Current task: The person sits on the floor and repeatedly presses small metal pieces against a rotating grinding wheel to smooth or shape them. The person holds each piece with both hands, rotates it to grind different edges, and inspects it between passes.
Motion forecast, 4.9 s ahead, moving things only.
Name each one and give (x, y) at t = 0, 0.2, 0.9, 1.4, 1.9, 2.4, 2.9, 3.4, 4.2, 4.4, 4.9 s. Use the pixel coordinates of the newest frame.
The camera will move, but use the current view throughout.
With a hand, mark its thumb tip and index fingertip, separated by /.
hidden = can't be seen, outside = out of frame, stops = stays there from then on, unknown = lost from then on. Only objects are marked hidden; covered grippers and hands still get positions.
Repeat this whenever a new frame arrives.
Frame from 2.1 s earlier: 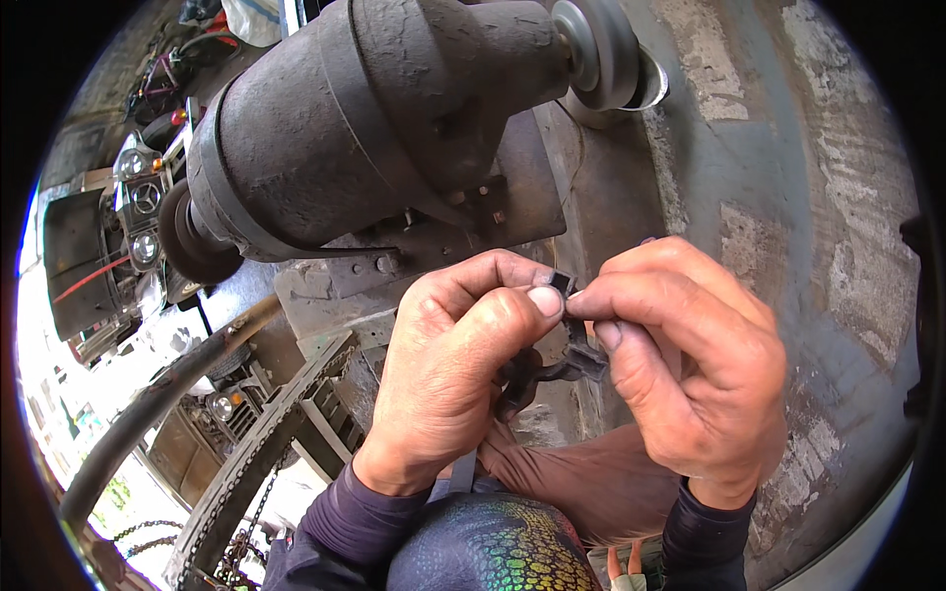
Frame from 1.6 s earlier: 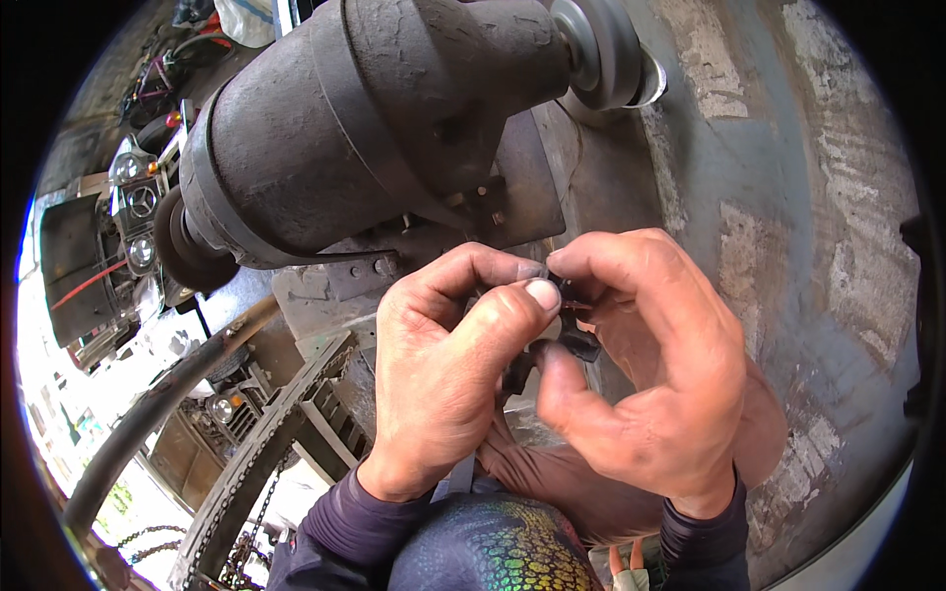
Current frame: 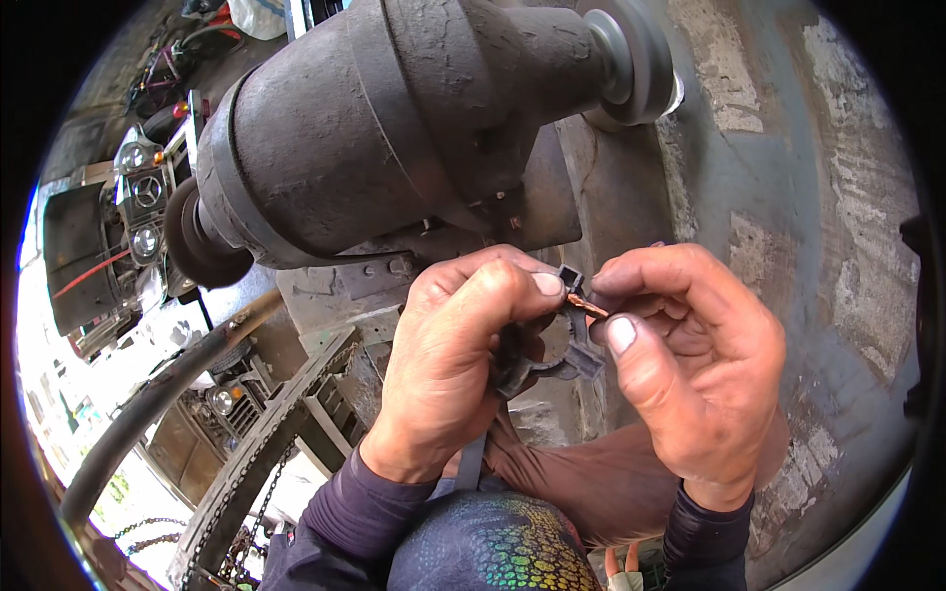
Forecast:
black plastic brush holder: (550, 337) (552, 327) (553, 327) (556, 325) (562, 337) (563, 333) (566, 334) (570, 328) (566, 304) (567, 304) (558, 309)
small carbon brush with copper lead: (573, 298) (573, 285) (573, 289) (576, 285) (572, 306) (585, 293) (594, 301) (588, 293) (577, 280) (578, 280) hidden
left hand: (529, 270)/(559, 281) (526, 263)/(559, 277) (534, 268)/(557, 278) (542, 270)/(559, 272) (552, 284)/(567, 288) (563, 267)/(574, 284) (574, 284)/(576, 285) (562, 267)/(576, 272) (551, 297)/(568, 259) (549, 293)/(568, 257) (531, 268)/(559, 258)
right hand: (619, 328)/(611, 273) (623, 298)/(608, 260) (619, 304)/(603, 266) (617, 311)/(605, 276) (623, 324)/(602, 295) (621, 326)/(614, 267) (610, 336)/(616, 270) (609, 318)/(609, 283) (612, 305)/(607, 271) (611, 309)/(605, 271) (628, 310)/(591, 275)

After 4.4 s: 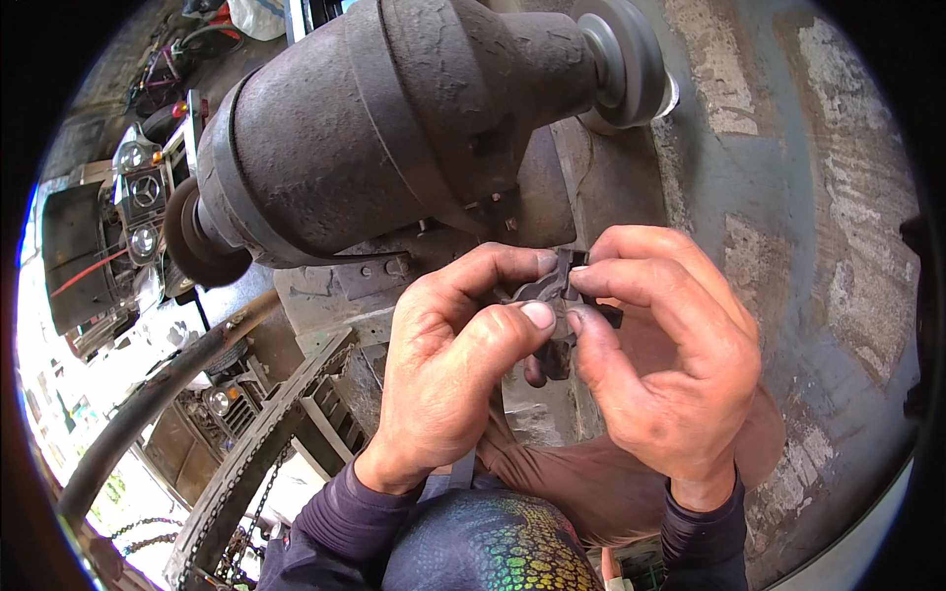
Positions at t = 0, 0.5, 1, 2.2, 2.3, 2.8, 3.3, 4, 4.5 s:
black plastic brush holder: (559, 313) (550, 319) (556, 328) (548, 342) (547, 343) (549, 337) (550, 333) (541, 314) (537, 298)
small carbon brush with copper lead: (569, 290) hidden hidden (568, 314) (567, 315) (576, 303) (568, 304) (582, 305) (602, 299)
left hand: (540, 303)/(560, 267) (523, 279)/(551, 268) (546, 280)/(558, 282) (545, 295)/(563, 294) (544, 293)/(562, 295) (547, 282)/(562, 299) (526, 272)/(568, 289) (574, 325)/(554, 301) (586, 309)/(563, 238)
right hand: (603, 318)/(596, 281) (619, 320)/(581, 285) (619, 324)/(590, 289) (609, 328)/(606, 311) (608, 329)/(609, 318) (614, 321)/(619, 312) (615, 319)/(622, 311) (615, 325)/(617, 310) (622, 329)/(630, 320)

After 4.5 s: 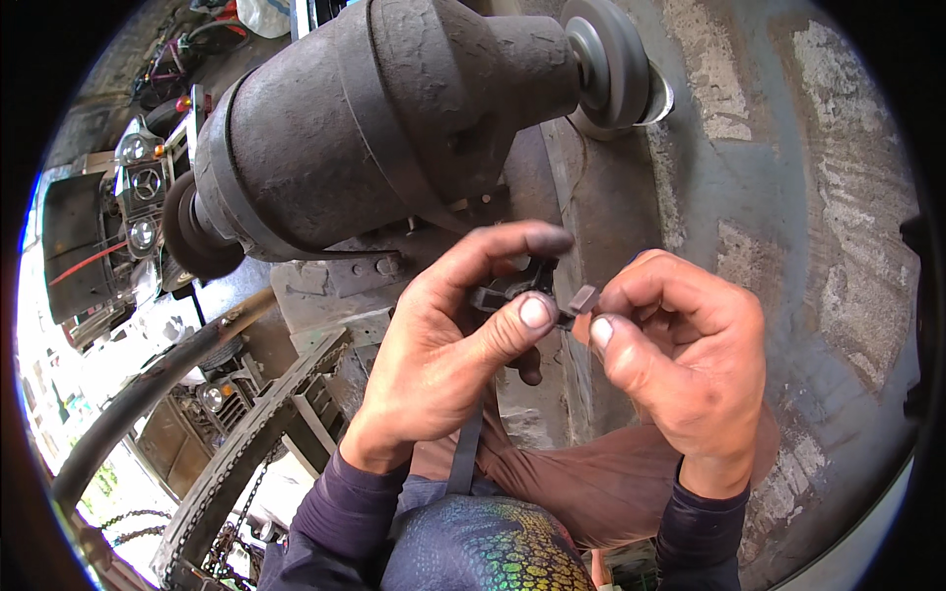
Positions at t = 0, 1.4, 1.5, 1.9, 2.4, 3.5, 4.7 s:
black plastic brush holder: (517, 295) (554, 232) (557, 234) (558, 218) (574, 195) (569, 188) (559, 192)
small carbon brush with copper lead: (582, 298) (609, 195) (614, 195) (611, 176) (626, 146) (621, 145) (606, 142)
left hand: (564, 306)/(546, 237) (598, 202)/(589, 193) (601, 203)/(592, 194) (605, 180)/(597, 187) (613, 152)/(610, 164) (611, 139)/(614, 152) (600, 142)/(603, 158)
right hand: (602, 328)/(611, 319) (622, 202)/(614, 203) (625, 201)/(615, 203) (626, 188)/(617, 188) (640, 153)/(627, 157) (638, 148)/(623, 153) (622, 145)/(610, 150)

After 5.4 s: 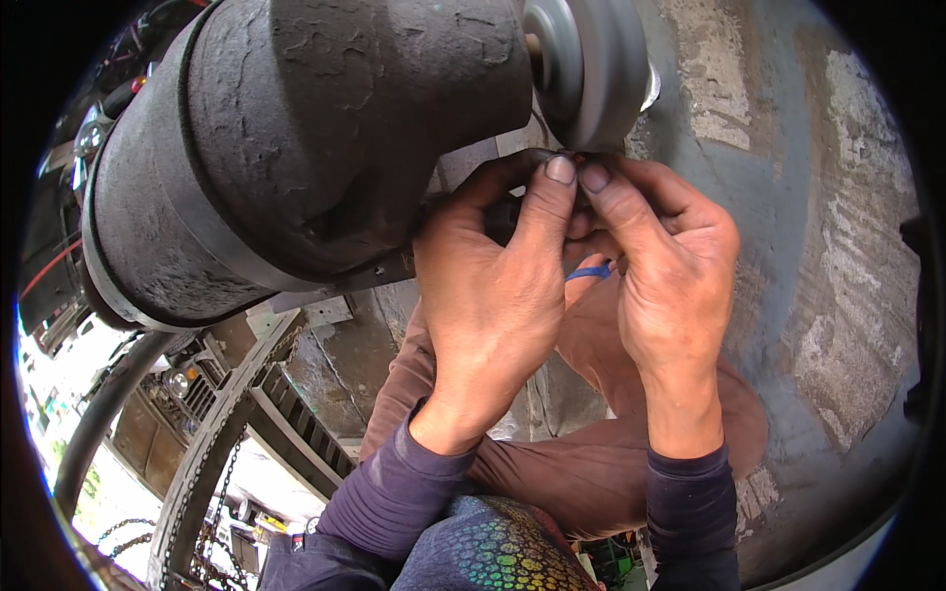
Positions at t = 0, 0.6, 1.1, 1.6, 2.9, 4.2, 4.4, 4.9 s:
black plastic brush holder: (506, 219) (517, 215) (505, 217) (496, 220) (509, 217) (507, 217) (512, 213) (487, 284)
small carbon brush with copper lead: (576, 157) (589, 157) (576, 156) (564, 155) (583, 157) (578, 156) (585, 156) (547, 215)
left hand: (565, 158)/(571, 171) (576, 154)/(579, 170) (563, 156)/(568, 169) (555, 163)/(561, 181) (566, 155)/(573, 170) (564, 153)/(573, 166) (571, 156)/(574, 164) (532, 223)/(532, 228)
right hand: (595, 166)/(578, 168) (610, 168)/(589, 164) (598, 163)/(579, 169) (587, 163)/(568, 166) (603, 163)/(583, 165) (598, 163)/(579, 164) (603, 164)/(582, 165) (574, 228)/(562, 215)

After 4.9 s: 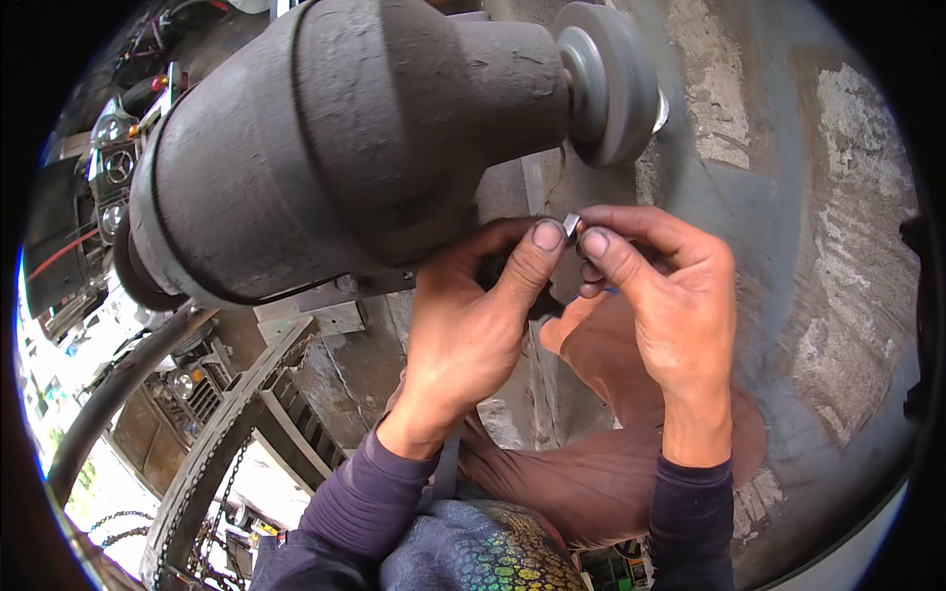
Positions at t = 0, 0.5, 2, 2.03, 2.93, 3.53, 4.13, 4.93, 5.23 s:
black plastic brush holder: (517, 284) (347, 392) (266, 519) (272, 523) (311, 452) (331, 436) (361, 462) (367, 479) (371, 477)
small carbon brush with copper lead: (571, 225) (383, 365) (260, 501) (262, 499) (332, 444) hidden hidden (363, 449) (365, 447)
left hand: (560, 230)/(556, 237) (378, 375)/(384, 354) (232, 521)/(244, 475) (225, 520)/(238, 469) (335, 470)/(332, 423) (358, 443)/(355, 416) (345, 456)/(377, 429) (324, 431)/(370, 423) (339, 429)/(377, 423)
right hand: (593, 236)/(583, 226) (408, 395)/(393, 376) (282, 507)/(267, 505) (283, 504)/(270, 500) (363, 457)/(340, 438) (407, 455)/(348, 421) (406, 454)/(371, 429) (413, 474)/(386, 454) (436, 482)/(386, 455)

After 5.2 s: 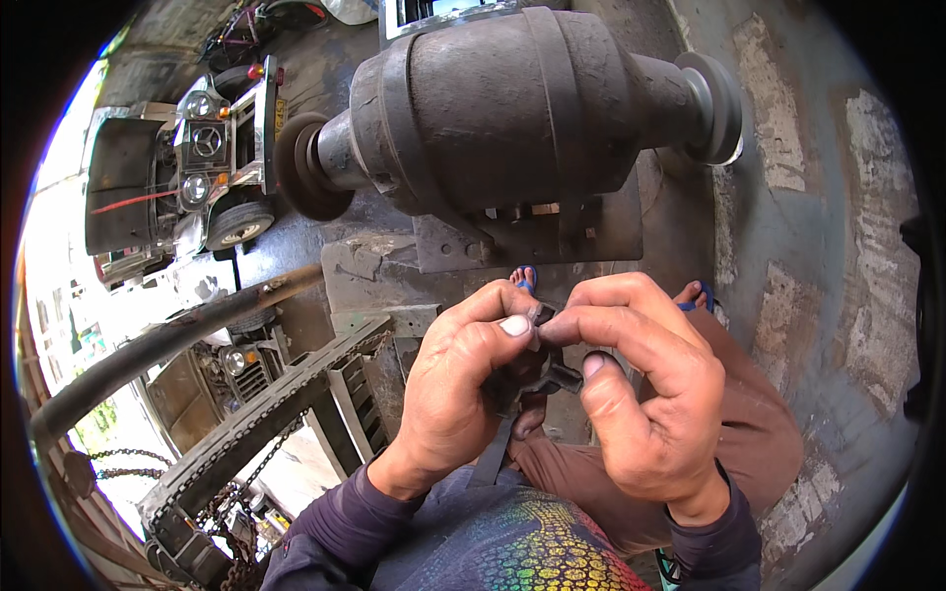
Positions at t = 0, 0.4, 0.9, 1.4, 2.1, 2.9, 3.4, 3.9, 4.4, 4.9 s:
black plastic brush holder: (532, 369) (528, 368) (535, 371) (537, 367) (534, 374) (531, 361) (536, 357) (554, 354) (582, 316) (631, 293)
small carbon brush with copper lead: (535, 337) (538, 342) (546, 337) (549, 326) (548, 339) (538, 324) (549, 318) (562, 318) (632, 283) (672, 260)
left hand: (514, 317)/(540, 327) (530, 353)/(544, 325) (527, 348)/(548, 325) (525, 335)/(553, 321) (518, 313)/(561, 340) (505, 323)/(551, 331) (522, 326)/(556, 326) (544, 341)/(580, 254) (627, 301)/(617, 275) (665, 272)/(657, 262)
right hand: (599, 370)/(563, 336) (607, 372)/(568, 335) (617, 362)/(580, 333) (611, 356)/(595, 319) (601, 362)/(583, 332) (602, 348)/(582, 318) (610, 348)/(593, 313) (616, 334)/(614, 314) (663, 309)/(665, 297) (689, 291)/(686, 283)

